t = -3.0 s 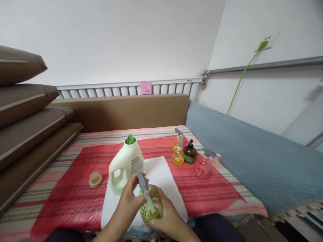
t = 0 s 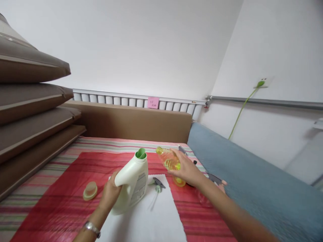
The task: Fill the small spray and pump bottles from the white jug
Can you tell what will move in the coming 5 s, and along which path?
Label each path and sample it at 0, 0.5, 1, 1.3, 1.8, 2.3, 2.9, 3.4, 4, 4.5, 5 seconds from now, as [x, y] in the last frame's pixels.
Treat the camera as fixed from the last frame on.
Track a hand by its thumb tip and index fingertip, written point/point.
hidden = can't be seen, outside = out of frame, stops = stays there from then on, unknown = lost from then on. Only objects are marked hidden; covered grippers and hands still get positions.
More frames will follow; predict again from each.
yellow-green textured bottle: [169, 159] [166, 146] [167, 145] [167, 146] [167, 146] [167, 145] [167, 144] [166, 144] [165, 144] [164, 144] [159, 142]
white jug with green spout: [132, 183] [135, 181] [137, 181] stops
left hand: [122, 180]/[123, 172] [124, 177]/[126, 170] [125, 176]/[128, 170] [126, 176]/[129, 171] [126, 176]/[129, 171] [126, 176]/[130, 170] [127, 176]/[130, 170] [127, 176]/[130, 170] [127, 176]/[130, 171] stops
right hand: [169, 170]/[169, 150] [169, 154]/[164, 137] [170, 154]/[164, 137] [172, 153]/[164, 137] [172, 152]/[163, 137] [174, 149]/[164, 136] [174, 149]/[164, 136] [174, 148]/[163, 136] [175, 145]/[162, 137] [172, 144]/[160, 137] [164, 140]/[153, 138]

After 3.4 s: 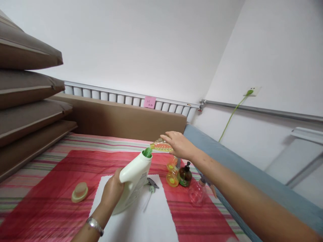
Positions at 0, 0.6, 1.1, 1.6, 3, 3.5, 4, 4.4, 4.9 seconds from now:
yellow-green textured bottle: [164, 145] [162, 145] [161, 145] [157, 143] [146, 141] [146, 141] [150, 141] [176, 180] [179, 189]
white jug with green spout: [133, 182] [133, 182] [133, 181] [133, 182] [124, 184] [124, 185] [124, 185] [128, 180] [128, 180]
left hand: [121, 176]/[124, 171] [121, 177]/[125, 172] [121, 177]/[124, 172] [121, 179]/[124, 173] [117, 186]/[119, 172] [116, 187]/[116, 172] [117, 189]/[113, 173] [114, 222]/[116, 207] [158, 189]/[154, 186]
right hand: [171, 149]/[160, 137] [172, 146]/[159, 138] [169, 145]/[158, 137] [162, 141]/[150, 138] [152, 138]/[140, 136] [152, 138]/[140, 137] [158, 145]/[148, 132] [173, 187]/[175, 167] [177, 199]/[180, 180]

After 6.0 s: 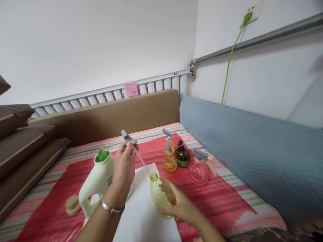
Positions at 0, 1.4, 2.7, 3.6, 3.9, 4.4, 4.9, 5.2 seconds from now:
yellow-green textured bottle: [162, 196] [163, 196] outside outside outside outside outside outside
grey and green spray head: [128, 139] [137, 167] outside outside outside outside outside outside
left hand: [132, 142]/[132, 142] [145, 177]/[147, 170] outside outside outside outside outside outside
right hand: [163, 214]/[159, 180] [173, 188]/[163, 179] outside/[96, 229] outside/[94, 235] outside outside outside outside/[90, 234]

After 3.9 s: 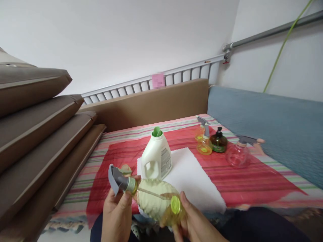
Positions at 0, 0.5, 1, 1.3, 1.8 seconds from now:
right hand: [181, 192]/[162, 193] [179, 193]/[163, 191] [181, 192]/[159, 192] [179, 210]/[170, 178] [180, 195]/[162, 187]

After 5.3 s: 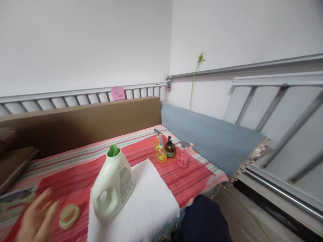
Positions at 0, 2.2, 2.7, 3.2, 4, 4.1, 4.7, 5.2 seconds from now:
clear pink bottle: [182, 158] [185, 153] [185, 157] [166, 187] outside outside outside outside
grey and pink spray head: [186, 146] [188, 143] [191, 145] [169, 159] [68, 241] [72, 236] [72, 220] [52, 238]

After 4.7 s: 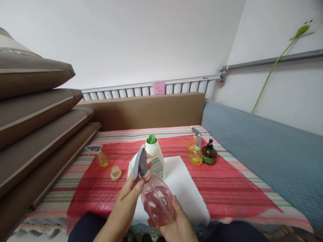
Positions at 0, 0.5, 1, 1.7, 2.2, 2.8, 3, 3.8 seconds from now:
clear pink bottle: [157, 200] [157, 201] [157, 199] [157, 200] [157, 200] [158, 202] [159, 202] [177, 184]
grey and pink spray head: [141, 164] [134, 167] [136, 164] [140, 171] [135, 161] [104, 152] [103, 152] [99, 153]
left hand: [146, 177]/[147, 167] [147, 176]/[148, 170] [148, 171]/[147, 165] [149, 178]/[151, 168] [141, 166]/[138, 157] [120, 159]/[116, 150] [122, 159]/[118, 154] [107, 157]/[113, 154]

